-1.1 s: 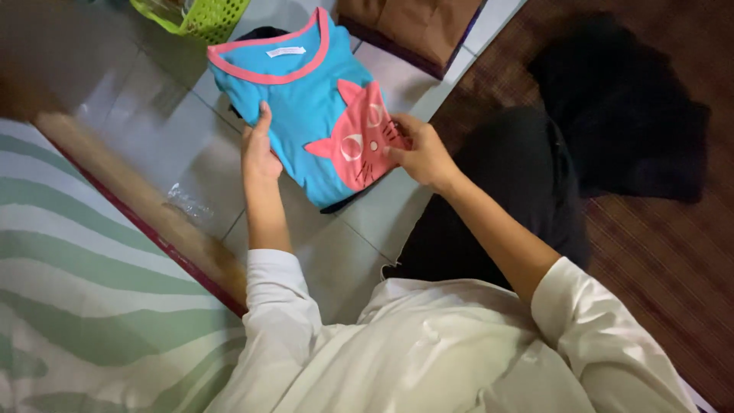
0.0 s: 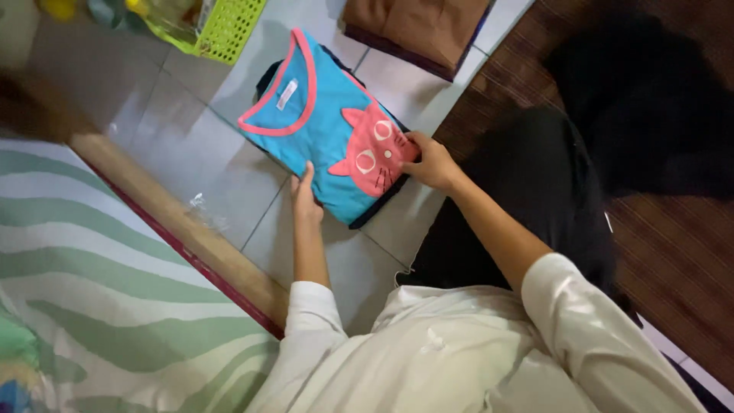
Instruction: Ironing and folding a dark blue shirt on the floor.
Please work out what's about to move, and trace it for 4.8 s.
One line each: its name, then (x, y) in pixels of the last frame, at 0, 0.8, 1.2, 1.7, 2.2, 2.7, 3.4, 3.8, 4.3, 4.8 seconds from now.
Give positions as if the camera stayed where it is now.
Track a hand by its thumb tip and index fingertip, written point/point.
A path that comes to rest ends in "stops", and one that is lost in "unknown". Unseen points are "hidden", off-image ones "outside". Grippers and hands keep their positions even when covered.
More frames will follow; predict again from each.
blue T-shirt with pink cat print: (329, 130) (373, 133) stops
black garment: (642, 106) (642, 106) (654, 121) (675, 154) (669, 206) (648, 122) (321, 129) (328, 136) (330, 131) (333, 123)
left hand: (312, 161)/(306, 152) (364, 209)/(322, 182) (513, 184)/(506, 159) (604, 118)/(690, 119) (591, 151)/(662, 166) (484, 43)/(567, 17) (279, 155)/(294, 140) (293, 142)/(306, 136) (262, 124)/(251, 118) (385, 191)/(379, 183)
right hand: (404, 160)/(404, 137) (597, 162)/(597, 139) (657, 168)/(647, 176) (668, 212)/(667, 221) (707, 274)/(718, 240) (662, 268)/(684, 227) (403, 166)/(412, 136) (405, 166)/(406, 144) (406, 165)/(410, 153) (420, 133)/(405, 135)

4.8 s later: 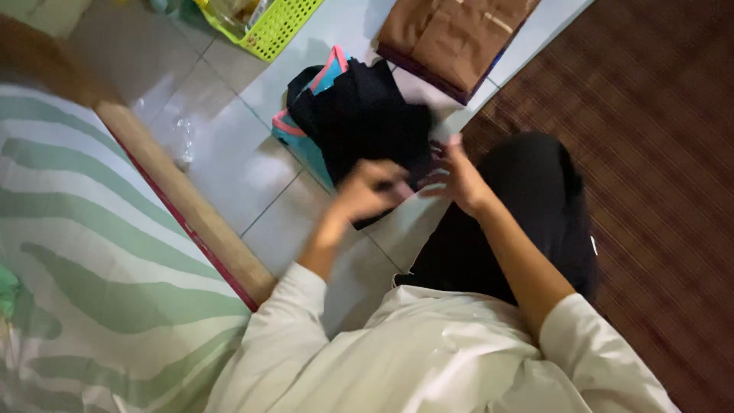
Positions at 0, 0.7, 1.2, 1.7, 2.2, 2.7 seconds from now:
black garment: (365, 126) (405, 171) (412, 168) (410, 179) (397, 181) (407, 177)
left hand: (401, 196)/(396, 189) (355, 67)/(330, 57) (374, 68)/(351, 69) (319, 51)/(308, 47) (265, 108)/(264, 116) (259, 111)/(253, 121)
right hand: (443, 147)/(427, 150) (471, 227)/(479, 213) (471, 222)/(479, 208) (473, 226)/(481, 210) (494, 233)/(502, 214) (500, 249)/(505, 222)

